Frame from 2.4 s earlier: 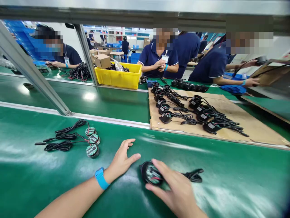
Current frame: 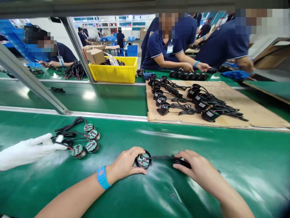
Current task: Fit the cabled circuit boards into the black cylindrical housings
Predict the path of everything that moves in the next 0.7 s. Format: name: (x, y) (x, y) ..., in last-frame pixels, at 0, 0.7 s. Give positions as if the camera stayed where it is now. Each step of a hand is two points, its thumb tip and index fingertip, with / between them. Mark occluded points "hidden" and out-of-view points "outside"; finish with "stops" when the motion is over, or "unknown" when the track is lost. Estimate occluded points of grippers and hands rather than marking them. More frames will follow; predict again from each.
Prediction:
left hand: (148, 178)/(146, 153) (145, 170)/(145, 162)
right hand: (173, 164)/(174, 159) (142, 170)/(145, 155)

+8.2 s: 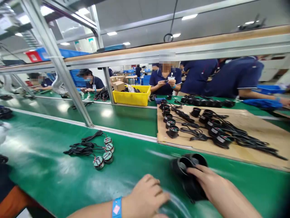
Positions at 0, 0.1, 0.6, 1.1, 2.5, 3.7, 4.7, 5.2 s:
round circuit board with black cable: (108, 157) (108, 157) (112, 158) (152, 192) (164, 198) (226, 213) (171, 178) (154, 186)
black cylindrical housing: (195, 188) (172, 168) (167, 162) (167, 162) (167, 162) (166, 161) (154, 191) (153, 196)
black cylindrical housing: (181, 167) (163, 155) (156, 147) stops
black cylindrical housing: (198, 162) (174, 149) (167, 144) stops
left hand: (171, 215)/(168, 195) (150, 179)/(143, 167) (115, 161)/(115, 155) (151, 190)/(155, 180) (161, 217)/(160, 189) (164, 167)/(164, 164) (152, 216)/(156, 167) (155, 214)/(158, 184)
right hand: (192, 168)/(186, 165) (179, 161)/(168, 160) (168, 181)/(165, 178) (147, 204)/(150, 183) outside/(163, 192) (223, 214)/(212, 184) (164, 188)/(171, 172) (149, 200)/(156, 181)

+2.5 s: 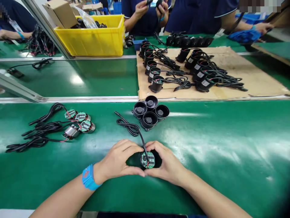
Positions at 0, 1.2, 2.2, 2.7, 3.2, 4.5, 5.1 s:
round circuit board with black cable: (148, 160) (230, 179) (157, 149) (137, 155) (139, 156) (140, 147) (138, 150)
black cylindrical housing: (149, 121) (148, 121) (137, 152) (137, 154) (138, 156) (141, 148) (139, 150)
left hand: (146, 179)/(143, 152) (146, 129)/(146, 125) (137, 172)/(137, 132) (140, 169)/(141, 145) (140, 171)/(140, 148) (125, 150)/(117, 118) (144, 168)/(138, 139)
right hand: (142, 176)/(147, 153) (220, 176)/(206, 141) (148, 158)/(156, 138) (132, 167)/(138, 147) (132, 170)/(136, 145) (139, 154)/(142, 137) (151, 136)/(148, 125)

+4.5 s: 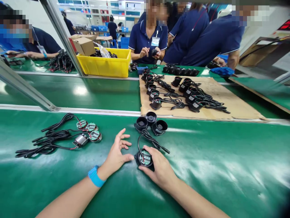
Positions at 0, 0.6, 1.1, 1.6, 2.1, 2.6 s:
round circuit board with black cable: (145, 158) (142, 162) (139, 156) (138, 163) (139, 162) (141, 163)
black cylindrical housing: (144, 160) (142, 162) (138, 157) (138, 164) (139, 163) (140, 164)
left hand: (132, 159)/(124, 131) (148, 180)/(142, 151) (143, 174)/(141, 150) (142, 176)/(140, 149) (142, 181)/(142, 154) (144, 181)/(142, 159)
right hand: (143, 166)/(146, 149) (154, 149)/(151, 138) (166, 152)/(159, 141) (168, 153)/(162, 142) (170, 153)/(163, 146) (184, 159)/(175, 151)

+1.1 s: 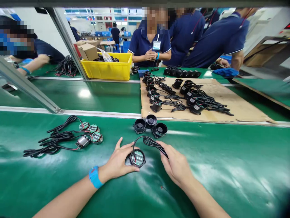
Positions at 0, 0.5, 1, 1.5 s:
round circuit board with black cable: (137, 157) (136, 164) (138, 163) (139, 164)
black cylindrical housing: (137, 159) (136, 165) (137, 164) (139, 165)
left hand: (141, 176)/(140, 151) (140, 177)/(139, 150) (141, 182)/(140, 155) (142, 182)/(141, 161)
right hand: (164, 153)/(157, 142) (166, 155)/(160, 143) (168, 154)/(161, 147) (182, 161)/(172, 153)

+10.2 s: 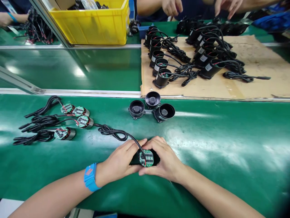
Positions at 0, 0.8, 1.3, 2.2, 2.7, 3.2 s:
round circuit board with black cable: (146, 158) outside (166, 156) (145, 162) (147, 154) (136, 151)
black cylindrical housing: (136, 109) (135, 110) (144, 156) (142, 160) (144, 154) (134, 153)
left hand: (145, 171)/(146, 141) (141, 120)/(132, 99) (139, 171)/(150, 146) (135, 175)/(148, 144) (126, 172)/(129, 131) (117, 171)/(117, 117)
right hand: (139, 179)/(144, 152) (235, 212)/(214, 191) (163, 174)/(159, 141) (140, 181)/(139, 148) (142, 161)/(146, 143) (138, 160)/(141, 143)

